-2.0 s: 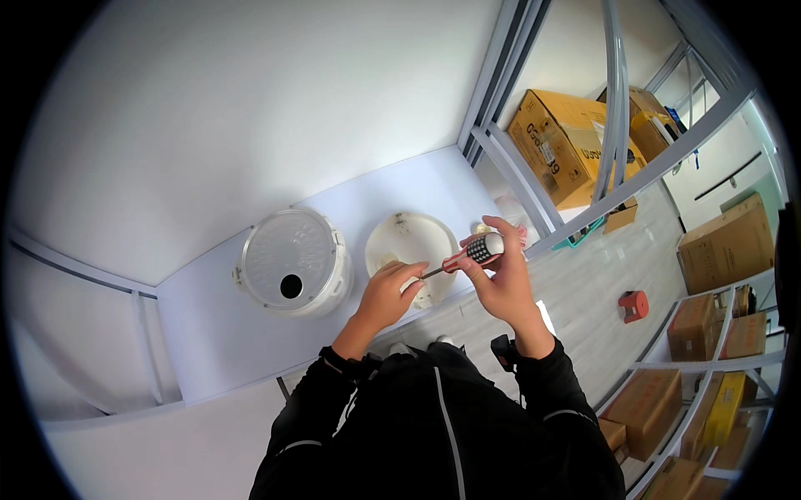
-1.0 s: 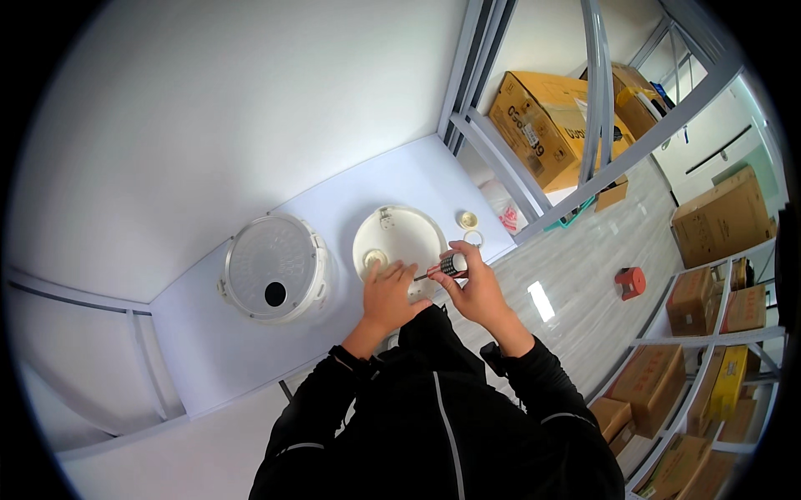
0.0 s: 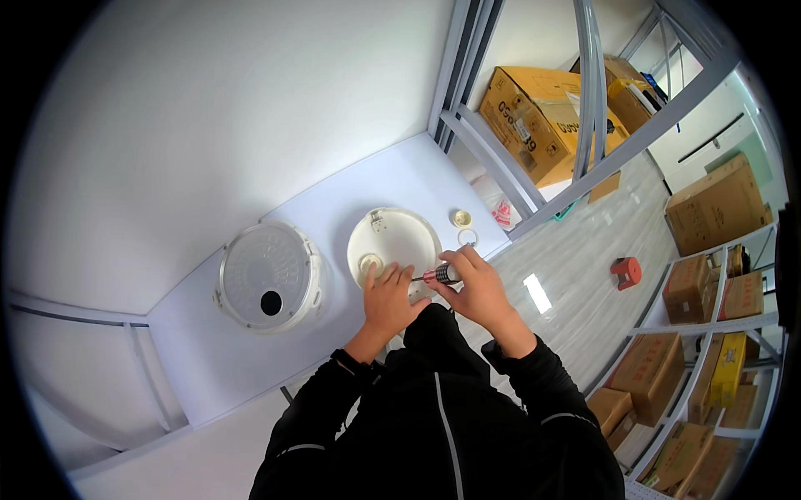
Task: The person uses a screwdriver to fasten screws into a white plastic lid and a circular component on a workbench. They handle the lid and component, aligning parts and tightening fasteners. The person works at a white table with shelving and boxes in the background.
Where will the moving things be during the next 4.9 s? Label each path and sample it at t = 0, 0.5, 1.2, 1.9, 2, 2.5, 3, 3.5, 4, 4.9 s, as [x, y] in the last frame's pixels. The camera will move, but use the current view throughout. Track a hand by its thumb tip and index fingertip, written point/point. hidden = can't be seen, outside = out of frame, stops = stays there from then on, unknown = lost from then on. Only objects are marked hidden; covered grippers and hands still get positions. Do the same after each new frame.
stars-and-stripes screwdriver: [437, 275] [441, 274] [441, 278] [439, 270] [437, 271] [436, 269] [435, 266] [467, 225] [555, 216] [579, 217]
left hand: [427, 298]/[412, 268] [429, 293]/[413, 269] [426, 296]/[410, 266] [427, 297]/[411, 265] [427, 299]/[411, 265] [422, 304]/[410, 266] [423, 303]/[410, 266] [425, 294]/[407, 251] [457, 248]/[456, 240] [457, 247]/[453, 248]
right hand: [434, 282]/[443, 258] [431, 279]/[452, 252] [432, 276]/[454, 255] [438, 269]/[455, 248] [435, 270]/[452, 250] [433, 274]/[446, 249] [434, 273]/[442, 248] [468, 235]/[476, 210] [563, 231]/[580, 206] [585, 234]/[597, 207]

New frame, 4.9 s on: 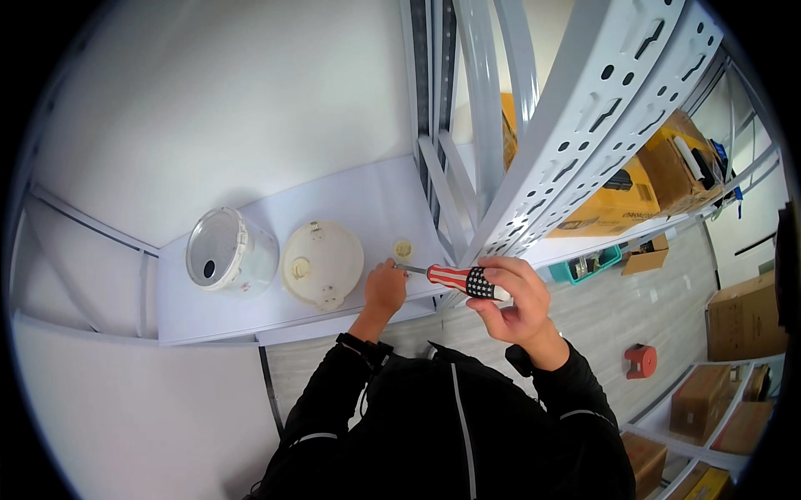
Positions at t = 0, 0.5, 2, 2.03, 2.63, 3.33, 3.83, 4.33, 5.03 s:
stars-and-stripes screwdriver: [456, 278] [431, 267] [293, 269] [292, 269] [288, 273] [286, 276] [294, 275] [313, 282] [310, 289]
left hand: [404, 276]/[402, 277] [371, 254]/[367, 249] [283, 260]/[284, 252] [283, 260]/[284, 252] [281, 260]/[285, 254] [282, 262]/[287, 257] [283, 273]/[287, 267] [285, 291]/[288, 280] [303, 306]/[308, 293]
right hand: [465, 301]/[487, 271] [442, 289]/[465, 261] [308, 286]/[323, 261] [307, 286]/[322, 262] [303, 289]/[315, 265] [301, 292]/[312, 270] [313, 289]/[315, 267] [323, 282]/[340, 257] [314, 286]/[330, 258]

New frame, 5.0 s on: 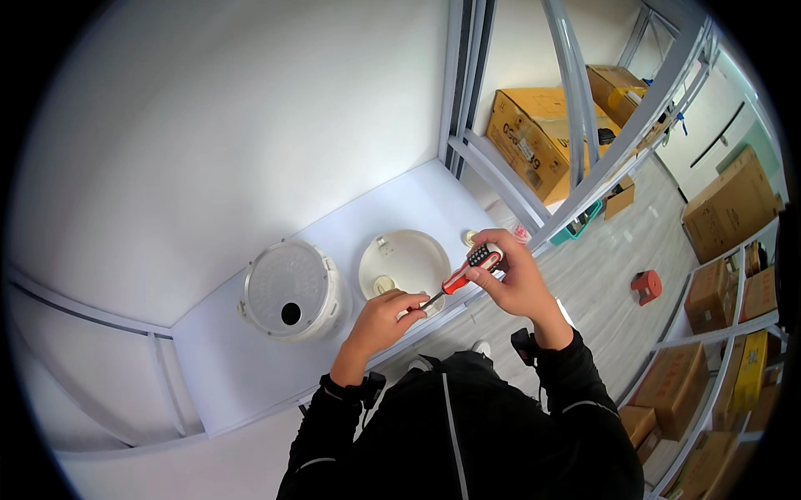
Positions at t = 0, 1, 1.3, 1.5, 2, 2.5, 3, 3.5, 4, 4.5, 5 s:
stars-and-stripes screwdriver: [462, 276] [453, 280] [454, 274] [454, 273] [451, 273] [451, 274] [448, 274] stops
left hand: [422, 313]/[423, 298] [439, 318]/[426, 284] stops
right hand: [468, 271]/[475, 239] [452, 289]/[461, 263] [455, 282]/[463, 259] [456, 281]/[463, 259] [452, 285]/[456, 260] [447, 272]/[463, 245] [451, 273]/[461, 252] [453, 274]/[461, 253] [440, 269]/[451, 248] [441, 275]/[447, 256] [447, 280]/[450, 267]

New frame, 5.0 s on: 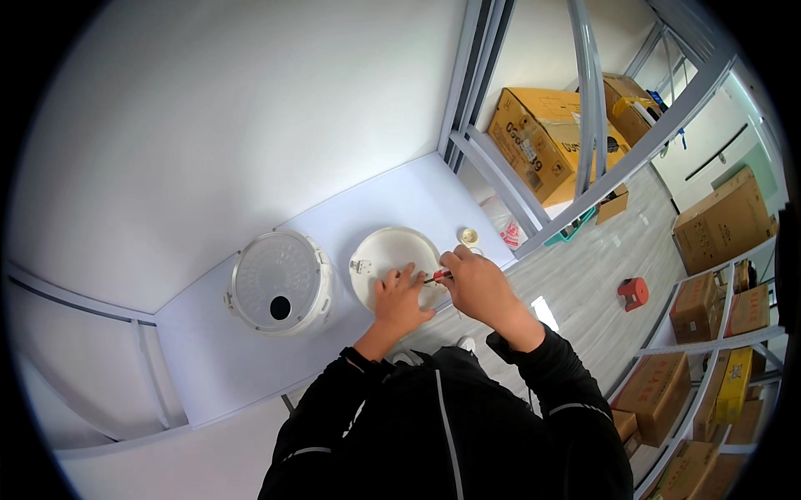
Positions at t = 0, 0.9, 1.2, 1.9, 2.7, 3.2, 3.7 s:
stars-and-stripes screwdriver: [442, 275] [492, 213] [511, 208] [564, 232] [583, 222] [576, 218] [574, 223]
round white plastic lid: [397, 271] [401, 263] [402, 263] [420, 261] stops
left hand: [429, 313]/[421, 276] [419, 286]/[408, 279] [420, 284]/[408, 269] [471, 262]/[467, 262] [480, 237]/[476, 237] [491, 226]/[486, 219] [497, 234]/[492, 227]
right hand: [444, 279]/[448, 266] [496, 220]/[507, 207] [516, 218]/[526, 203] [568, 249]/[582, 230] [588, 239]/[603, 220] [584, 233]/[597, 214] [583, 237]/[591, 217]

